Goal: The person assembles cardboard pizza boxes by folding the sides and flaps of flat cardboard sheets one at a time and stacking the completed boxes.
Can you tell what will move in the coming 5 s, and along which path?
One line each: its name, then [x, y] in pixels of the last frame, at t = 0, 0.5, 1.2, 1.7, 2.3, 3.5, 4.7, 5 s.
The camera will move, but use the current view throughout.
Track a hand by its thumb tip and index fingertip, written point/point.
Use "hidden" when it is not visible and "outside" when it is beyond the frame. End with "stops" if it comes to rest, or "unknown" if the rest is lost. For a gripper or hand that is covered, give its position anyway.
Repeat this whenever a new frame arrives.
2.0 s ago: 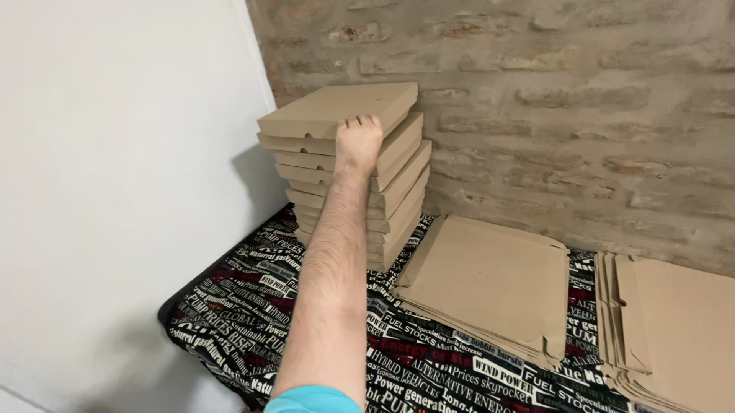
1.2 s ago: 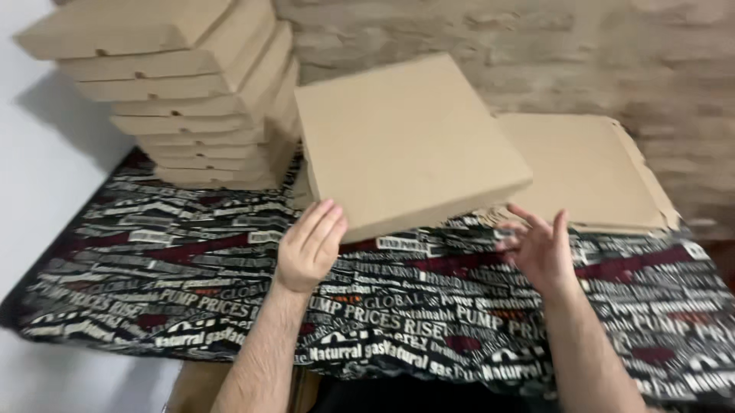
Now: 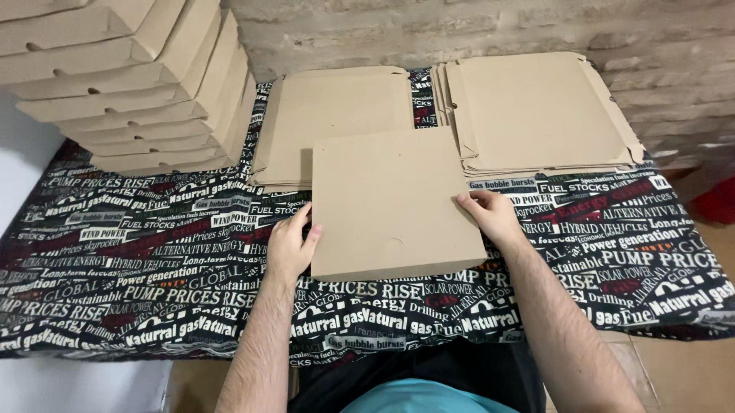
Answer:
cardboard pizza box lid: [394, 201] [389, 197] [390, 190] [430, 176] [583, 136] [567, 138] stops
cardboard pizza box base tray: hidden hidden hidden [382, 222] [392, 212] [366, 207] [389, 184] [382, 183]
left hand: [320, 225]/[311, 202] [305, 232]/[306, 199] [289, 259]/[300, 199] [314, 252]/[316, 200] [321, 239]/[316, 202] [370, 275]/[369, 279] [363, 266]/[363, 262] [324, 262]/[328, 260]
right hand: [457, 197]/[462, 198] [463, 194]/[466, 190] [475, 189]/[471, 183] [512, 179]/[518, 171] [584, 172]/[590, 187] [466, 201]/[466, 182] [404, 235]/[381, 237] [423, 217]/[408, 211]

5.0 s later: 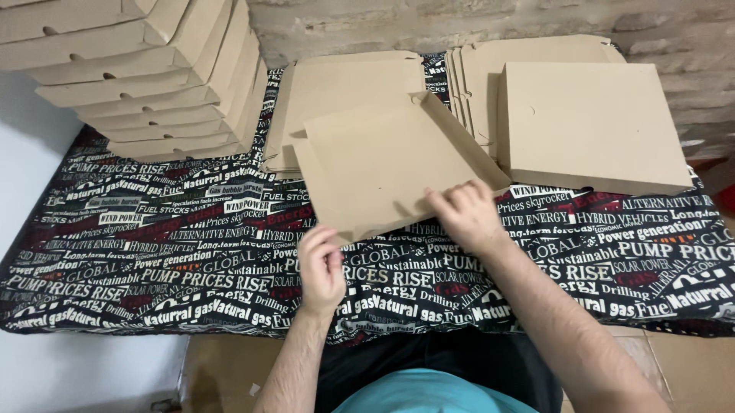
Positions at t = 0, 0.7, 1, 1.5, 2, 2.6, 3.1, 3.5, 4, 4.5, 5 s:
cardboard pizza box base tray: [396, 169] [365, 178] [366, 189] [354, 197] [366, 170] [360, 176] [382, 167] [382, 168] [391, 168] [373, 136] [399, 57]
left hand: [337, 247]/[341, 246] [310, 231]/[250, 221] [337, 237]/[297, 212] [299, 232]/[257, 213] [338, 231]/[307, 211] [344, 234]/[310, 211] [383, 257]/[377, 251] [380, 258]/[377, 255] [371, 269]/[369, 267] [371, 269]/[362, 274] [372, 268]/[367, 274]
right hand: [437, 204]/[422, 198] [446, 213]/[443, 213] [400, 261]/[395, 261] [433, 199]/[437, 197] [407, 236]/[392, 230] [412, 226]/[416, 216] [400, 239]/[390, 244] [399, 239]/[388, 244] [429, 208]/[429, 209] [460, 136]/[461, 134] [440, 90]/[455, 94]

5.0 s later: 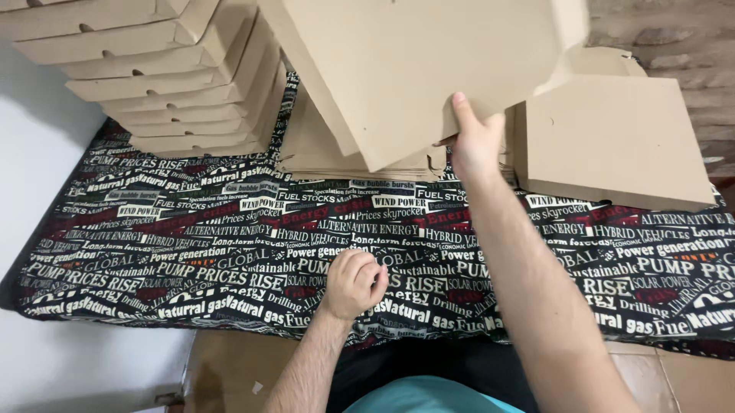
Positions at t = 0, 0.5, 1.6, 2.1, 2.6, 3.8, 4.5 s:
cardboard pizza box base tray: [425, 57] [390, 113] [361, 116] [361, 117] [361, 117] [364, 111] [364, 111]
left hand: [384, 267]/[379, 273] [384, 268]/[378, 273] [381, 264]/[377, 273] [380, 264]/[376, 272] [380, 264]/[376, 273] [344, 207]/[338, 214] outside
right hand: [460, 93]/[475, 98] [400, 153]/[395, 159] [348, 164]/[354, 186] [389, 175]/[390, 163] [394, 174]/[389, 163] [425, 235]/[425, 230] [422, 245]/[424, 245]

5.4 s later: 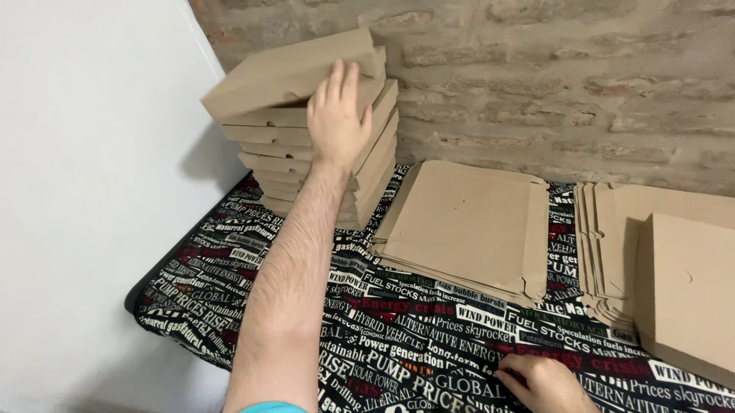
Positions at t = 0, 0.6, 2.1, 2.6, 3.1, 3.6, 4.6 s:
closed cardboard pizza box: [293, 76] [340, 89] [477, 343] [469, 332] [470, 339] [481, 342] [291, 308]
left hand: [370, 103]/[350, 65] [387, 126]/[391, 104] [390, 300]/[380, 291] [385, 293]/[371, 279] [391, 313]/[376, 290] [392, 318]/[381, 292] [240, 304]/[238, 291]
right hand: [499, 375]/[498, 372] [501, 370]/[501, 365] [556, 328]/[565, 326] [556, 313]/[572, 312] [551, 320]/[563, 317] [559, 323]/[564, 326] [532, 342]/[533, 341]

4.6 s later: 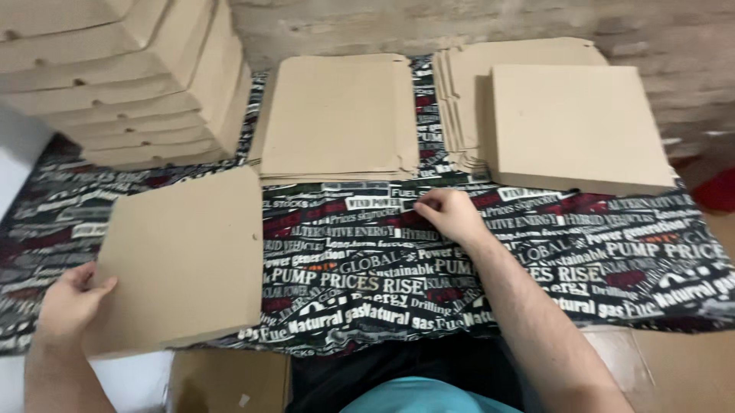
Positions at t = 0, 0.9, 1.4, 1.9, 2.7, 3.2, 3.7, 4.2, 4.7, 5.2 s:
cardboard pizza box lid: [575, 124] [648, 101] [595, 111] [556, 118] [324, 237] [317, 240] [359, 257] [424, 201] [466, 162] [465, 167]
closed cardboard pizza box: [178, 262] [201, 261] stops
flat cardboard box sheet: [517, 54] [517, 54] [517, 54] [522, 74] [532, 108] [534, 107] [533, 103] [544, 98] stops
left hand: [114, 280]/[106, 268] [327, 267]/[321, 232] [431, 273]/[438, 247] [449, 243]/[427, 209] [248, 277]/[242, 272] [245, 280]/[238, 271] [275, 272]/[270, 266] [308, 188]/[314, 184] [418, 244]/[411, 218] [405, 245]/[403, 237]
right hand: [415, 207]/[417, 206] [622, 84]/[616, 90] unknown

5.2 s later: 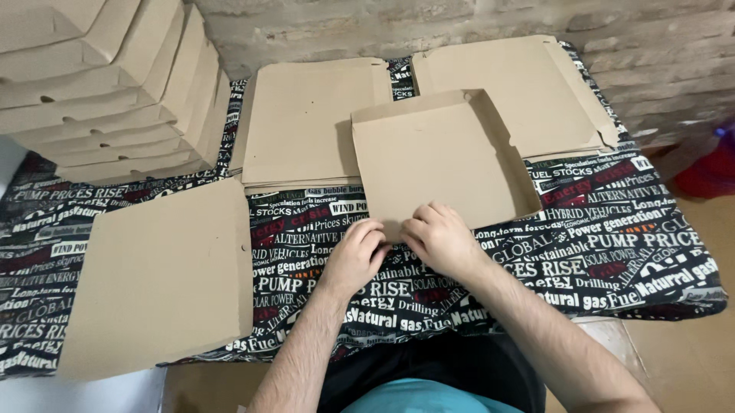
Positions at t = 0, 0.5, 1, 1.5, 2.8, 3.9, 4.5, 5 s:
cardboard pizza box lid: [442, 166] [440, 165] [399, 175] [379, 180] [408, 164] [430, 165] [425, 164] [376, 174]
left hand: [387, 248]/[385, 240] [381, 254]/[379, 243] [306, 227]/[303, 227] [273, 223]/[256, 216] [336, 231]/[341, 235] [380, 244]/[371, 233] [357, 243]/[357, 244] [265, 236]/[264, 237]
right hand: [405, 237]/[407, 229] [391, 240]/[398, 239] [511, 178]/[495, 166] [454, 213]/[452, 212] [445, 198]/[441, 187] [413, 229]/[391, 230] [416, 216]/[405, 213] [474, 196]/[464, 176]

